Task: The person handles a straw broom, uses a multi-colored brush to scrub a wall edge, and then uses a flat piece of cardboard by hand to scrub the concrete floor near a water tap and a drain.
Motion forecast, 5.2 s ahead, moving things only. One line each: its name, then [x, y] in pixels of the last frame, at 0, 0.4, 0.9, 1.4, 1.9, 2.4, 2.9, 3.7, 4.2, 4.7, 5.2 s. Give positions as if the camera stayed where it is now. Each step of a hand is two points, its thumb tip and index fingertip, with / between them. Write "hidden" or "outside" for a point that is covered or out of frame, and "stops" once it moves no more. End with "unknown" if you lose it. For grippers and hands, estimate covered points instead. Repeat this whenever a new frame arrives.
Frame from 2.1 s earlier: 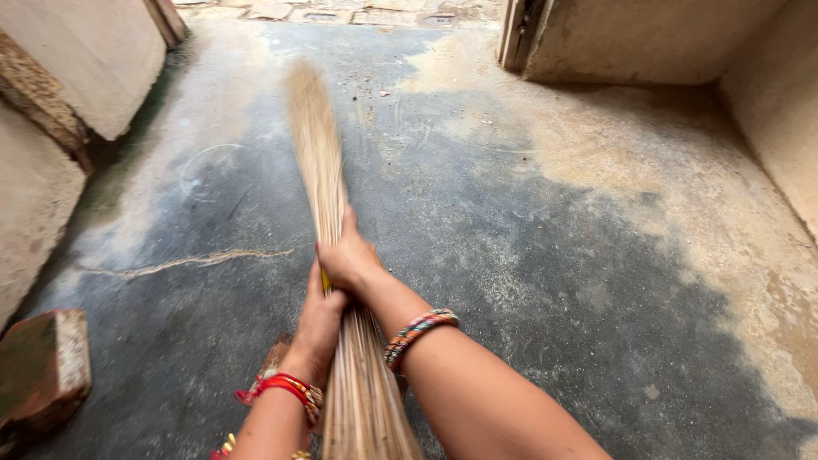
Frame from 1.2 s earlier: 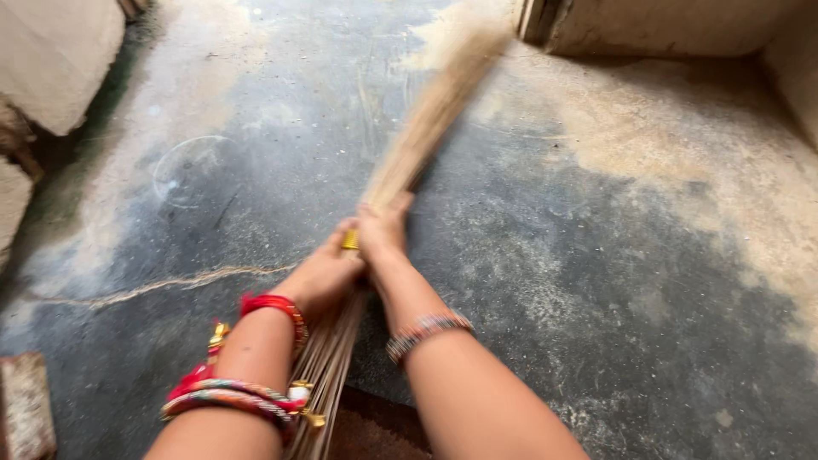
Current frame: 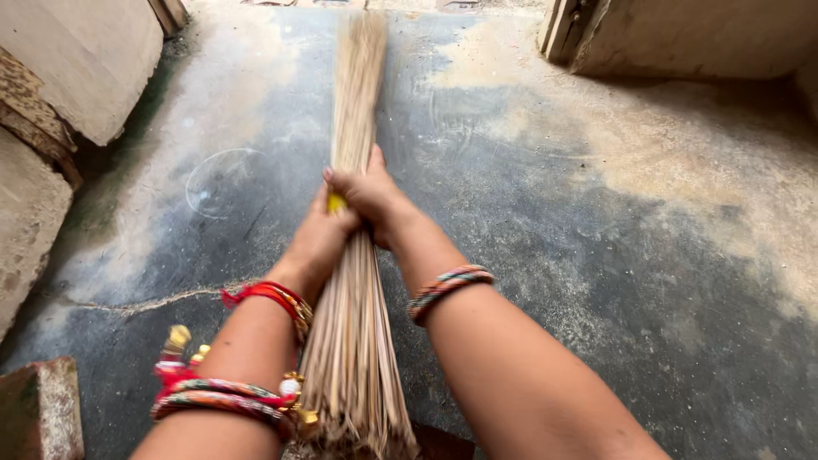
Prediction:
straw broom: [351, 172] [301, 217] [429, 166] [282, 192] [503, 236] [266, 273] [529, 260] [385, 323] [548, 292] [339, 331] [516, 241]
left hand: [357, 212]/[337, 178] [397, 326]/[298, 281] [415, 282]/[387, 201] [345, 268]/[301, 233] [526, 346]/[468, 278] [318, 381]/[288, 347] [588, 390]/[507, 323] [474, 454]/[415, 387] [606, 427]/[527, 352] outside/[378, 406] [570, 327]/[518, 285]
right hand: [339, 177]/[377, 153] [297, 240]/[314, 187] [414, 185]/[461, 154] [292, 210]/[308, 166] [483, 254]/[525, 211] [259, 331]/[282, 246] [511, 280]/[539, 229] [384, 356]/[395, 280] [522, 314]/[559, 250] [335, 376]/[345, 285] [499, 245]/[512, 208]

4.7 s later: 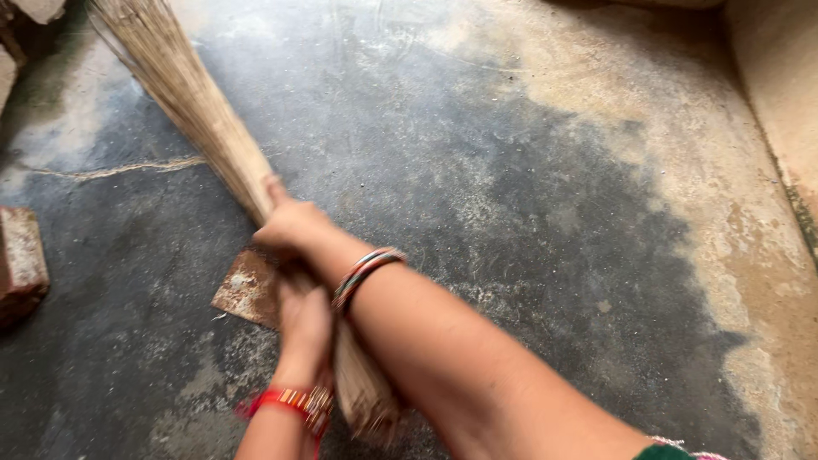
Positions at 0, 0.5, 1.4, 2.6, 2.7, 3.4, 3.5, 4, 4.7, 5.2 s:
straw broom: [262, 198] [434, 145] [449, 165] [436, 139] [431, 137] [257, 152] [328, 140] [326, 121] [298, 94] [197, 121]
left hand: [324, 288]/[293, 257] [463, 211]/[432, 182] [475, 241]/[421, 203] [445, 224]/[397, 190] [446, 220]/[406, 187] [301, 227]/[275, 209] [368, 210]/[341, 182] [348, 199]/[317, 175] [318, 162]/[295, 138] [238, 189]/[215, 174]
right hand: [264, 242]/[277, 172] [424, 152]/[440, 120] [436, 168]/[452, 137] [418, 157]/[447, 122] [418, 154]/[442, 116] [251, 183]/[278, 132] [309, 148]/[348, 115] [314, 151]/[347, 102] [296, 119]/[321, 80] [195, 158]/[217, 104]

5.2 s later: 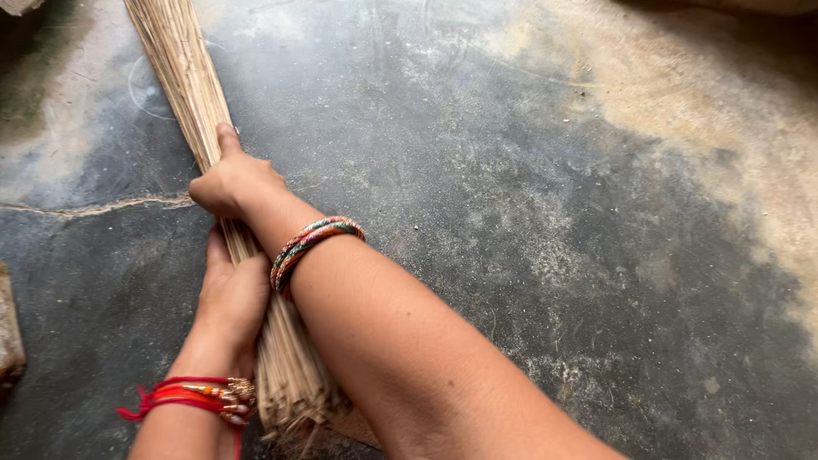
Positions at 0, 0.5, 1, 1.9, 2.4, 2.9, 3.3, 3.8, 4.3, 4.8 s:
straw broom: [215, 151] [341, 108] [359, 95] [433, 117] [522, 163] [585, 185] [594, 182] [622, 207] stops
left hand: [271, 244]/[238, 218] [398, 193]/[328, 168] [391, 199]/[331, 153] [436, 211]/[398, 153] [532, 272]/[485, 204] [615, 302]/[552, 228] [626, 295]/[562, 226] [657, 327]/[588, 251] [669, 321]/[588, 255] [657, 327]/[580, 255]
right hand: [211, 192]/[236, 122] [329, 140]/[358, 91] [345, 128]/[382, 81] [421, 143]/[469, 101] [500, 183]/[556, 146] [561, 205]/[613, 159] [567, 202]/[622, 158] [594, 227]/[649, 183] [584, 224]/[642, 184] [587, 220]/[641, 180]

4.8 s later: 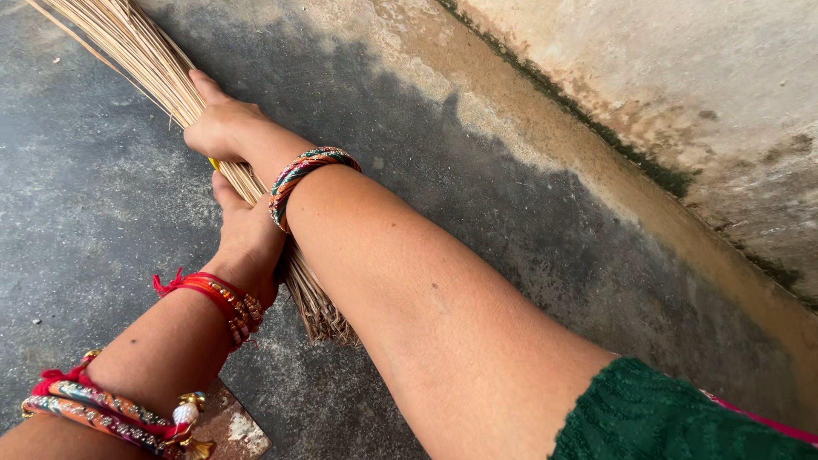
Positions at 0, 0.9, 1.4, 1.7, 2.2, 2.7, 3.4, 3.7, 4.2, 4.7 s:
straw broom: [194, 112] [284, 80] [306, 65] [319, 71] [346, 114] [389, 170] [411, 209] [424, 225] [440, 251] [438, 254]
left hand: [294, 183]/[213, 179] [345, 163]/[290, 131] [350, 152]/[299, 119] [361, 161]/[312, 125] [373, 219]/[319, 166] [408, 282]/[359, 215] [418, 331]/[368, 249] [412, 360]/[362, 270] [419, 388]/[377, 288] [410, 387]/[374, 288]
right hand: [201, 137]/[199, 62] [280, 100]/[299, 42] [301, 86]/[328, 41] [307, 92]/[341, 51] [333, 138]/[371, 94] [365, 183]/[407, 141] [385, 217]/[435, 184] [399, 238]/[448, 210] [413, 261]/[464, 236] [414, 260]/[465, 235]

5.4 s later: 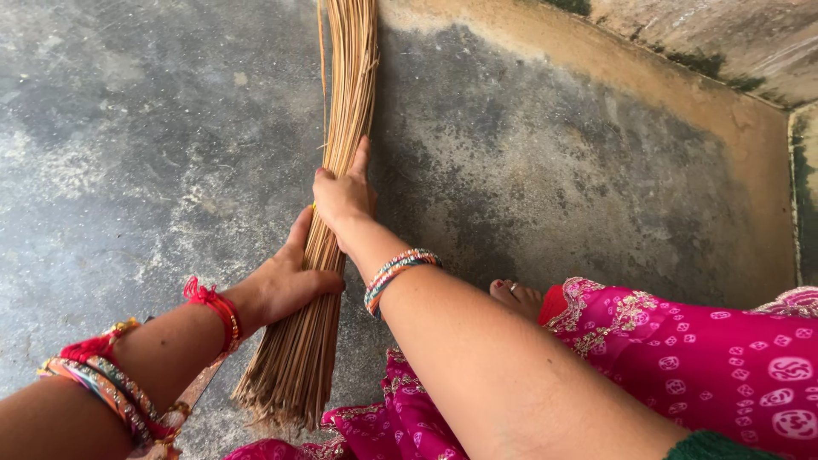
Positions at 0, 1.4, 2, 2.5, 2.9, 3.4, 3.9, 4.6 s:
straw broom: [344, 160] [438, 186] [480, 200] [505, 209] [532, 217] [574, 223] [607, 227] [680, 234]
left hand: [340, 283]/[297, 208] [408, 296]/[385, 214] [452, 304]/[427, 224] [478, 312]/[454, 230] [498, 312]/[483, 233] [531, 306]/[519, 233] [560, 303]/[551, 231] [634, 296]/[628, 231]
right hand: [322, 173]/[371, 137] [413, 183]/[464, 164] [456, 201]/[505, 188] [481, 210]/[527, 200] [508, 215]/[553, 210] [553, 219]/[595, 219] [583, 224]/[621, 228] [654, 227]/[690, 237]

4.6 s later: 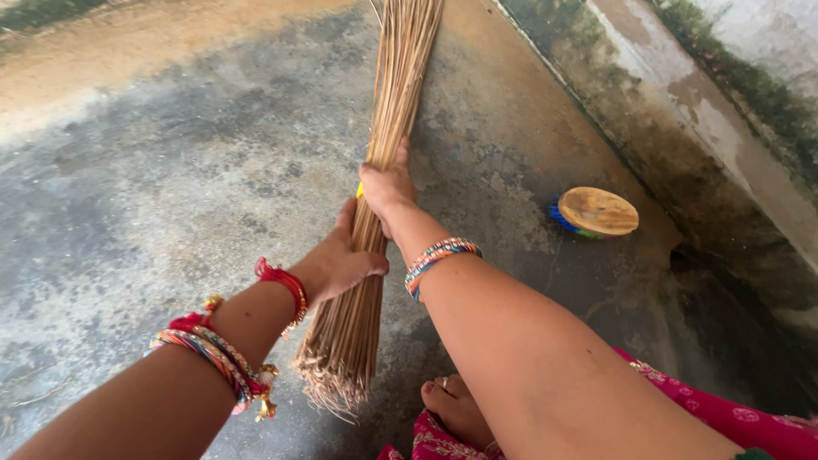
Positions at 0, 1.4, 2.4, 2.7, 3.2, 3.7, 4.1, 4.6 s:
straw broom: [385, 156] [430, 197] [449, 283] [448, 278] [464, 243] [470, 212] [470, 224] [476, 215]
left hand: [382, 270]/[342, 197] [392, 317]/[374, 224] [375, 408]/[382, 305] [374, 400]/[382, 294] [463, 255]/[418, 246] [450, 243]/[442, 200] [455, 246]/[441, 205] [456, 244]/[441, 216]
right hand: [364, 166]/[410, 137] [405, 204]/[455, 188] [418, 285]/[475, 277] [420, 276]/[475, 270] [441, 251]/[473, 270] [464, 244]/[452, 242] [467, 244]/[450, 247] [468, 242]/[478, 241]

